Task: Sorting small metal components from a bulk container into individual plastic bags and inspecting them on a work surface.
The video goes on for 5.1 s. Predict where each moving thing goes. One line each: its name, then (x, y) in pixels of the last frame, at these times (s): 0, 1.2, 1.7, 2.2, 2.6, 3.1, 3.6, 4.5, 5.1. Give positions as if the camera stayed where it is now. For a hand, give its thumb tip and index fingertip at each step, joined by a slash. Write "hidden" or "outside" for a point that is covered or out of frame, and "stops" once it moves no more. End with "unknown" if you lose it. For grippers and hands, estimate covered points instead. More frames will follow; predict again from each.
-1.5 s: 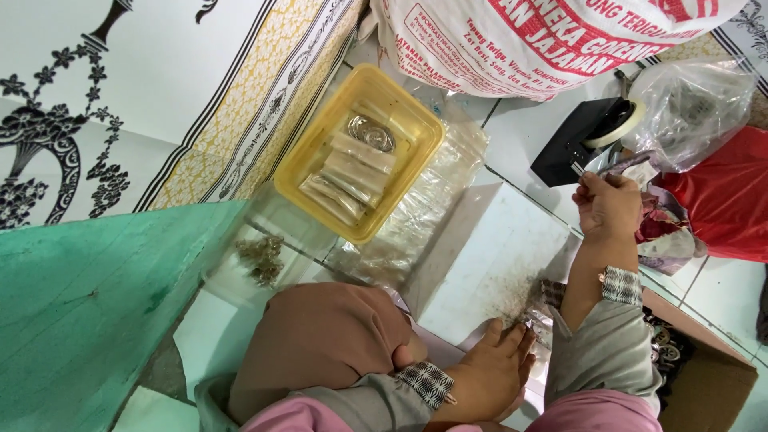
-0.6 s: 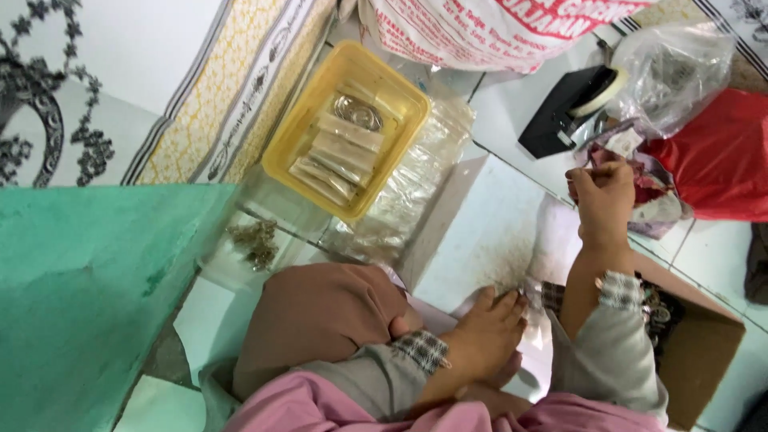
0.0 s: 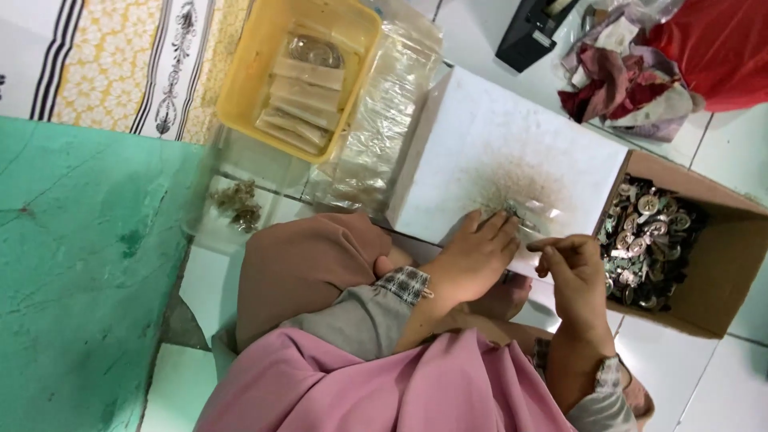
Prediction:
small clear plastic bag of metal parts: (523, 221) (543, 226) (541, 224) (532, 236) (534, 231) (538, 232) (538, 229) (535, 237) (544, 239)
strip of clear adhesive tape: (529, 241) (538, 230) (539, 230) (533, 259) hidden hidden hidden hidden hidden
left hand: (509, 251)/(520, 233) (508, 242)/(542, 226) (505, 238)/(537, 228) (505, 233)/(537, 227) (504, 242)/(535, 226) (501, 244)/(533, 226) (500, 253)/(517, 251) (501, 258)/(515, 241) (523, 256)/(528, 250)
right hand: (547, 249)/(559, 245) (545, 232)/(551, 231) (544, 234)/(547, 235) (543, 265)/(548, 259) (520, 258)/(536, 236) (523, 258)/(535, 243) (505, 265)/(531, 225) (509, 264)/(535, 232) (530, 256)/(534, 255)

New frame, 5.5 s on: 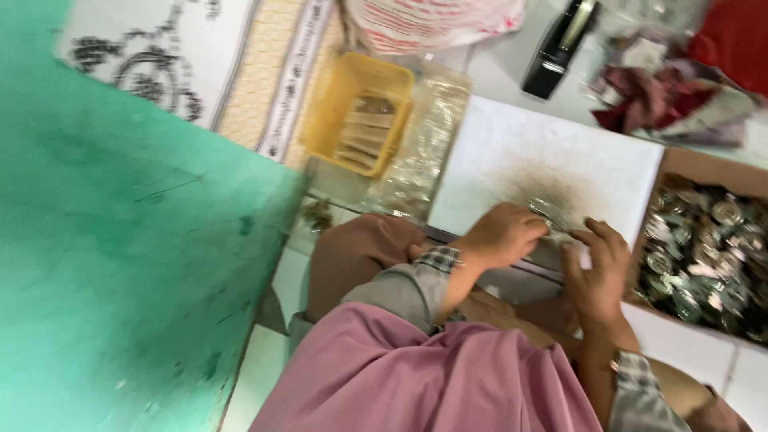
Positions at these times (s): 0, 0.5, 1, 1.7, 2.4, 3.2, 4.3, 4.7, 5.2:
small clear plastic bag of metal parts: (551, 222) (556, 245) (481, 184) (385, 98) (370, 106) (370, 106) (370, 106) hidden hidden
left hand: (538, 236)/(543, 232) (534, 241)/(525, 253) (455, 172)/(455, 133) (344, 132)/(339, 128) (414, 119)/(411, 102) (547, 411)/(571, 401) outside (667, 339)/(678, 330) (654, 284)/(644, 276)
right hand: (566, 243)/(572, 232) (560, 255)/(574, 238) (516, 193)/(520, 197) (402, 98)/(404, 80) (456, 172)/(454, 162) (548, 273)/(549, 264) (556, 273)/(562, 260) (663, 281)/(667, 260) (719, 279)/(710, 277)

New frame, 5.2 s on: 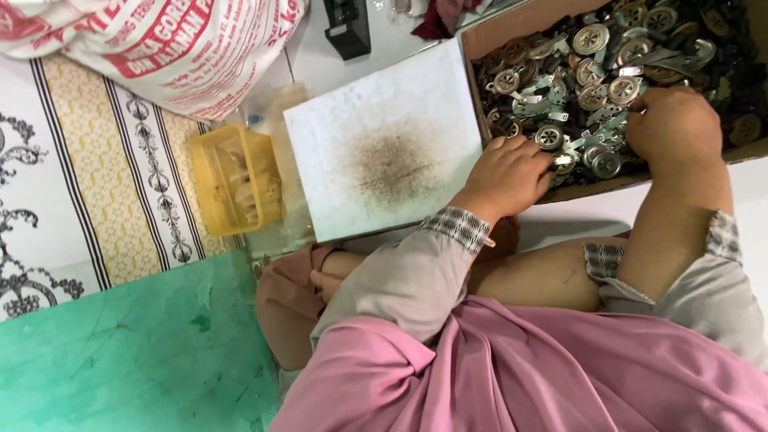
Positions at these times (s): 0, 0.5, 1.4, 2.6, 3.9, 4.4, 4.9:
left hand: (550, 176)/(543, 169) (548, 176)/(545, 165) (544, 174)/(543, 164) (420, 174)/(421, 168) (568, 149)/(574, 134) (576, 169)/(582, 141) (560, 166)/(575, 141)
right hand: (638, 115)/(636, 115) (611, 126)/(637, 130) (615, 131)/(625, 125) (433, 175)/(433, 169) (632, 132)/(620, 118) (597, 146)/(608, 122) (616, 145)/(620, 141)

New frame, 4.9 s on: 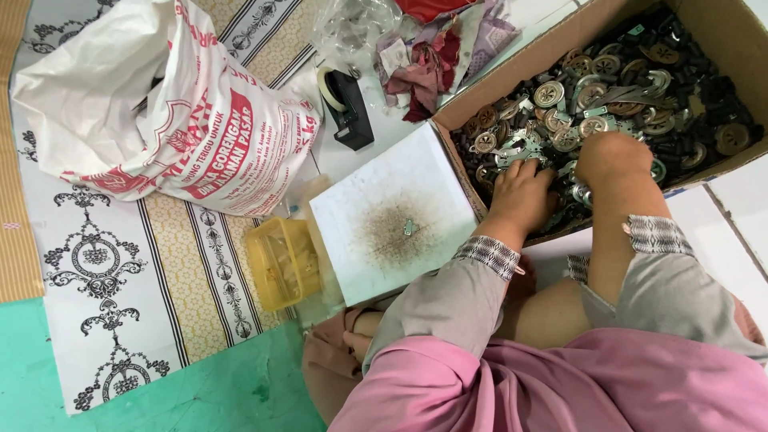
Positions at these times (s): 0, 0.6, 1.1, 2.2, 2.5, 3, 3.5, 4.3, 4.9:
small flat silver metal bracket: hidden hidden (543, 164) (549, 159) (537, 170) (493, 210) (451, 256) (416, 238) (407, 236)
left hand: (543, 197)/(553, 173) (554, 182)/(550, 170) (541, 172)/(539, 156) (548, 171)/(544, 151) (536, 173)/(536, 166) (488, 213)/(487, 209) (449, 260)/(447, 256) (413, 244)/(409, 239) (446, 255)/(443, 250)
right hand: (589, 170)/(597, 165) (569, 178)/(568, 182) (600, 173)/(600, 172) (566, 169)/(562, 164) (550, 175)/(548, 172) (526, 199)/(515, 187) (487, 226)/(475, 219) (428, 236)/(422, 227) (508, 195)/(491, 183)

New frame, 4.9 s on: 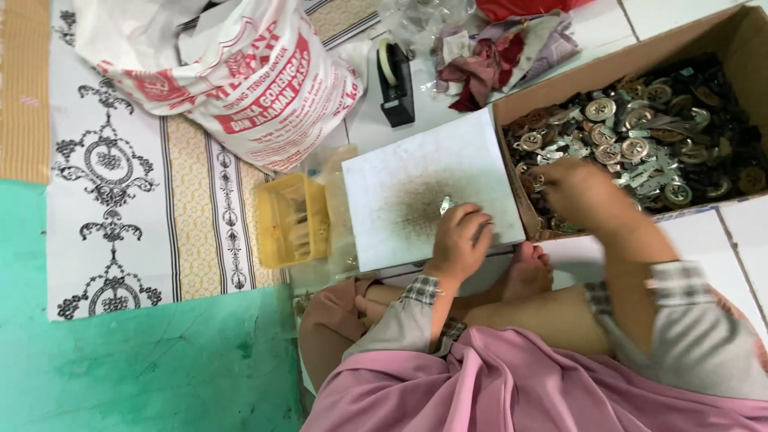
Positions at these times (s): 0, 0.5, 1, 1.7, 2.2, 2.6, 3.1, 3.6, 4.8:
small flat gray metal bracket: hidden (578, 170) (581, 173) (581, 175) (581, 177) (582, 169) (576, 169) (576, 167) (446, 216)
left hand: (490, 224)/(488, 219) (586, 175)/(582, 168) (574, 179)/(575, 176) (573, 183)/(576, 178) (574, 184)/(577, 179) (574, 183)/(575, 178) (578, 179)/(570, 180) (582, 186)/(575, 186) (434, 219)/(434, 213)
right hand: (549, 186)/(535, 173) (599, 177)/(587, 168) (605, 174)/(588, 176) (605, 182)/(589, 179) (606, 185)/(591, 185) (601, 176)/(598, 178) (598, 166)/(589, 169) (591, 162)/(591, 162) (455, 206)/(452, 205)

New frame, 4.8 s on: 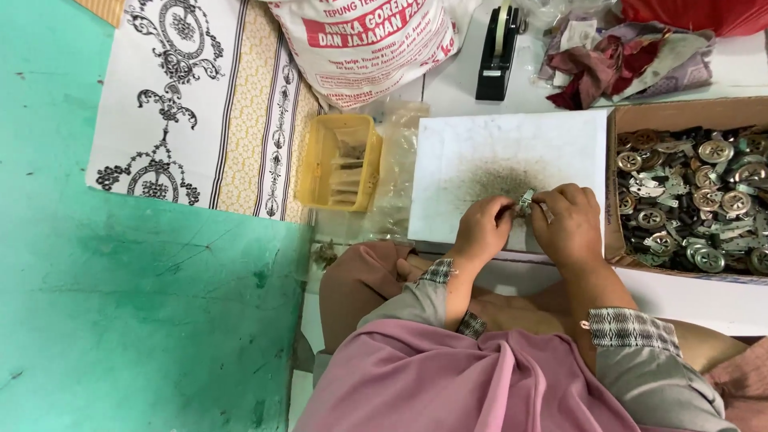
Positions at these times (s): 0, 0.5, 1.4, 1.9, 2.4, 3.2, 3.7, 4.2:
left hand: (512, 208)/(514, 201) (509, 200)/(512, 193) (574, 267)/(577, 264) (578, 260)/(586, 260) (653, 287)/(667, 279) (666, 280)/(658, 277) stops
right hand: (541, 201)/(539, 200) (525, 203)/(529, 205) (742, 213)/(743, 200) (725, 211)/(719, 207) (710, 211)/(699, 207) (679, 218)/(679, 204) (723, 213)/(712, 198) (662, 201)/(672, 203)

